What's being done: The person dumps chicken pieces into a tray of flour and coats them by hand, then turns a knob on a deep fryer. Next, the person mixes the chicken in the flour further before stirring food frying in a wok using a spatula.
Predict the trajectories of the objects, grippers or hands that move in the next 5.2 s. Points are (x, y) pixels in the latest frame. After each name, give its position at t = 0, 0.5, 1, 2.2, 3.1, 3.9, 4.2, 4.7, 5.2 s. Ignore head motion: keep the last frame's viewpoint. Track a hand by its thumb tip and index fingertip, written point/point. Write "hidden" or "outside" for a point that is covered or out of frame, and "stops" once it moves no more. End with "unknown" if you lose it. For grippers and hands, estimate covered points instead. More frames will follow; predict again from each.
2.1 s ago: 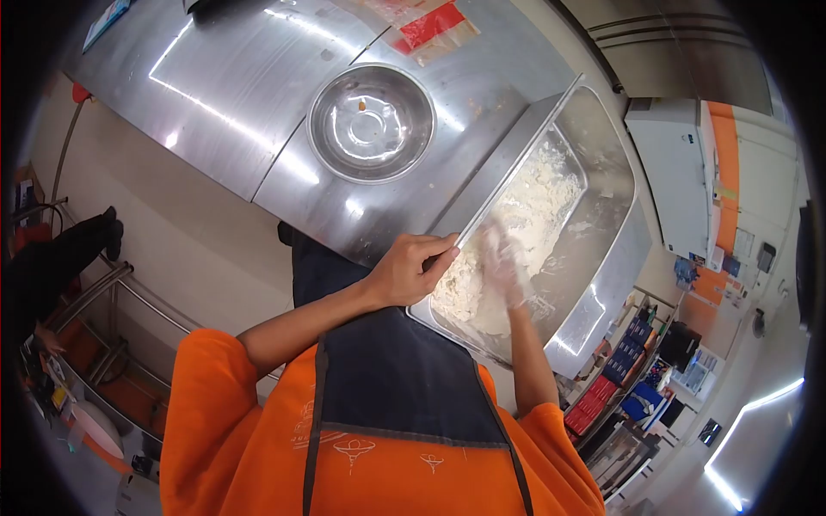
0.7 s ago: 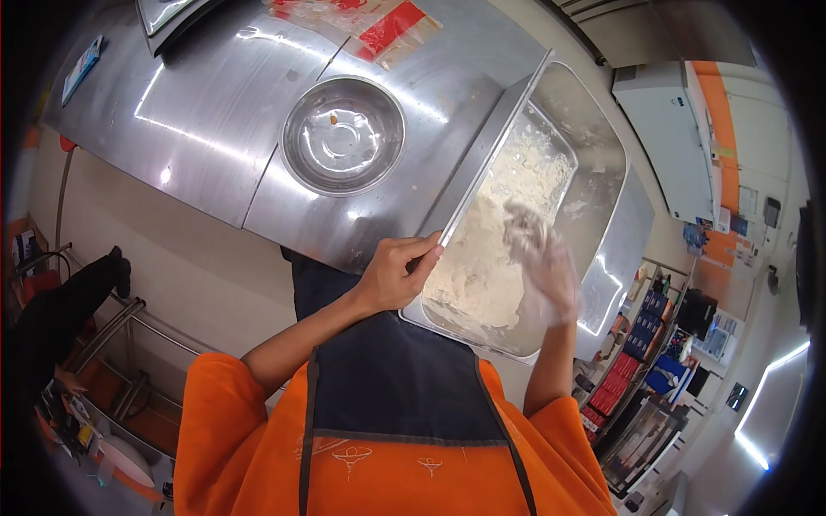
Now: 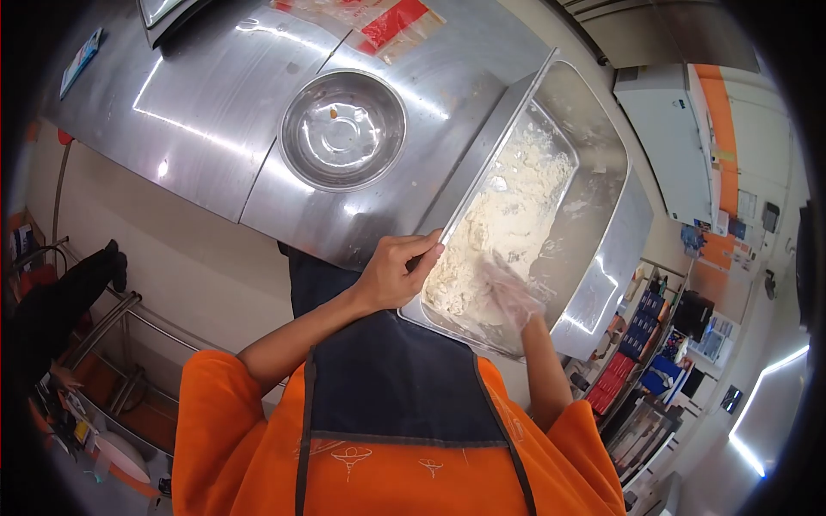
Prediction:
right hand: (486, 261)/(492, 254) (469, 263)/(479, 248) (515, 227)/(515, 209) (476, 252)/(489, 242) (489, 248)/(481, 226) (433, 272)/(430, 248) (458, 264)/(467, 245) (506, 263)/(514, 259) (483, 189)/(490, 178)

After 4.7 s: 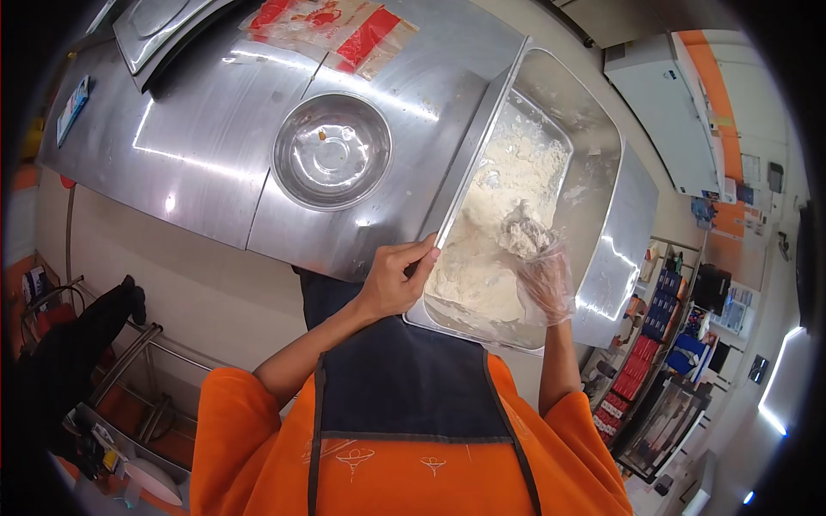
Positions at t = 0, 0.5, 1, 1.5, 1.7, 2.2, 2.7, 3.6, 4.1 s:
right hand: (508, 259)/(516, 254) (475, 189)/(483, 176) (508, 251)/(509, 236) (459, 258)/(467, 246) (479, 246)/(483, 238) (484, 227)/(479, 210) (499, 268)/(496, 259) (499, 237)/(510, 210) (506, 212)/(510, 191)

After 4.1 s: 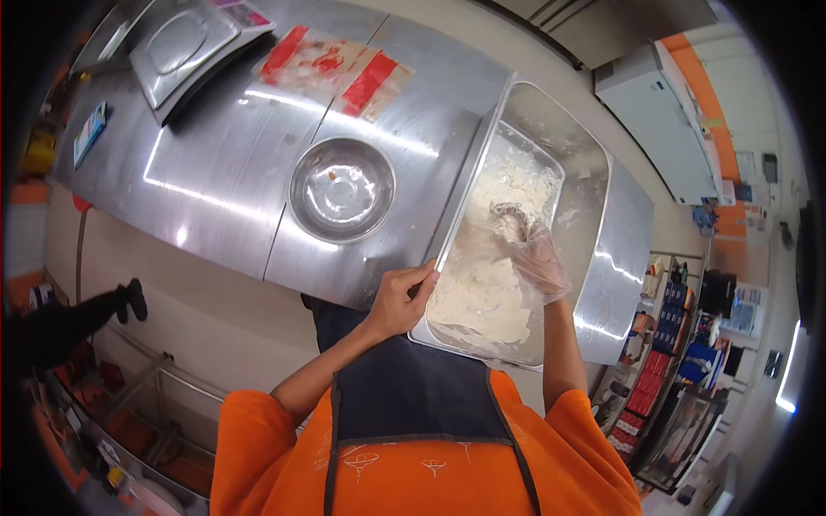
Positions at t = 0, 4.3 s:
left hand: (435, 273)/(440, 256) (433, 453)/(445, 442)
right hand: (499, 237)/(502, 218) outside

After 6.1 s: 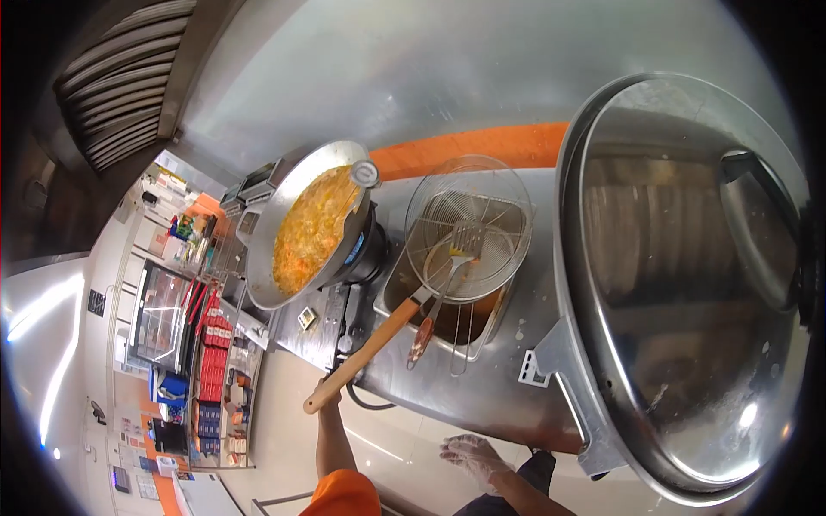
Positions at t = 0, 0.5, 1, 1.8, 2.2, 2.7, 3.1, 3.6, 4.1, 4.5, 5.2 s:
slotted metal spatula: (439, 299) (439, 299) (439, 299) (439, 299) (447, 289) (360, 337) (240, 308) (281, 286) (308, 267) (309, 258) (310, 244)
left hand: (330, 377)/(330, 368) (327, 379)/(331, 370) (330, 377)/(331, 371) (351, 407)/(357, 404) (435, 342)/(420, 334) (301, 407)/(301, 389) (194, 339)/(199, 337) (234, 312)/(234, 312) (255, 288)/(255, 285) (277, 286)/(281, 282) (290, 274)/(293, 270)
right hand: (454, 445)/(448, 442) (456, 451)/(451, 447) (457, 454)/(451, 449) (465, 451)/(458, 447) (463, 451)/(460, 447) (451, 454)/(449, 449) (415, 445)/(416, 442) (400, 441)/(402, 438) (396, 439)/(398, 434) (409, 439)/(411, 432) (411, 438)/(412, 432)

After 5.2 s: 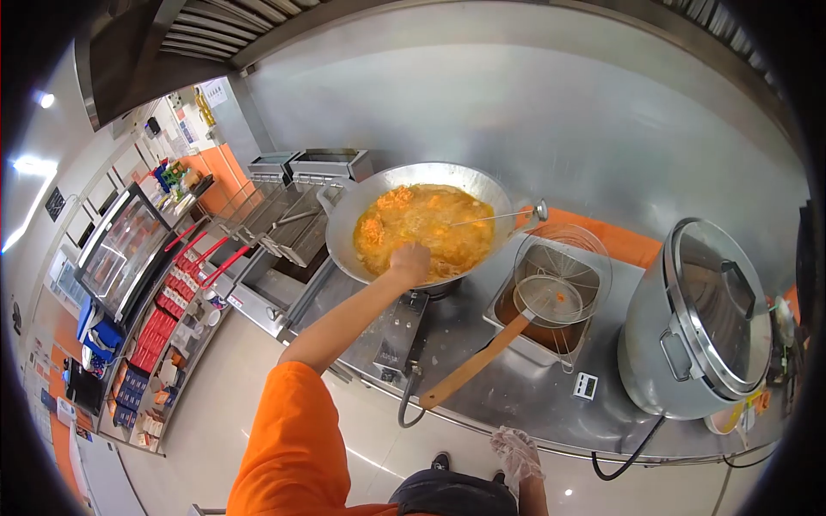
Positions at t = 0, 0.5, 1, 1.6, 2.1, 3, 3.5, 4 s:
slotted metal spatula: (412, 243) (418, 234) (416, 237) (365, 173) (367, 176) (348, 198) (353, 228) (348, 226)
left hand: (420, 261)/(419, 259) (424, 254)/(424, 254) (406, 254)/(406, 252) (349, 174)/(346, 173) (354, 177)/(353, 177) (334, 197)/(334, 195) (333, 227)/(335, 223) (323, 221)/(324, 218)
right hand: (510, 435)/(509, 430) (512, 435)/(512, 431) (522, 437)/(520, 431) stops

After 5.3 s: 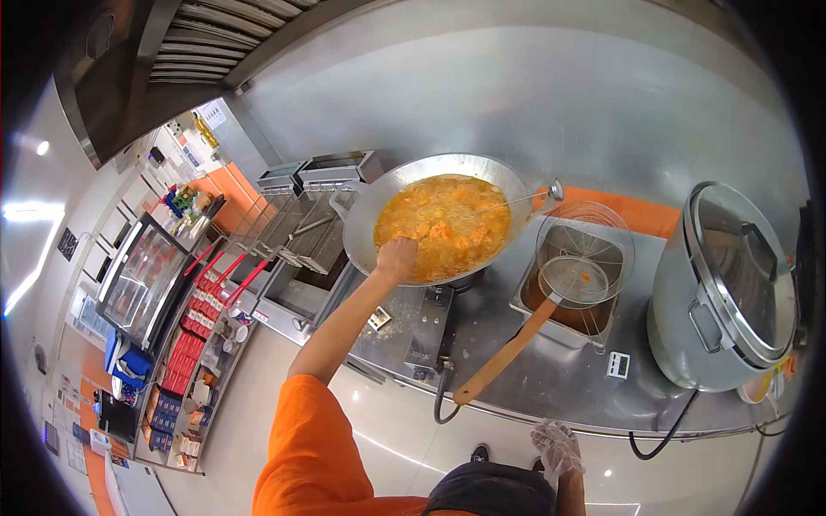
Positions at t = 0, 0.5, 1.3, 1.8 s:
slotted metal spatula: (417, 241) (402, 250) (391, 236) (578, 294)
left hand: (408, 253)/(407, 253) (396, 257)/(387, 257) (349, 252)/(350, 247) (542, 313)/(544, 305)
right hand: (552, 428)/(550, 423) (557, 427)/(557, 424) (567, 424)/(566, 421) (584, 431)/(582, 429)

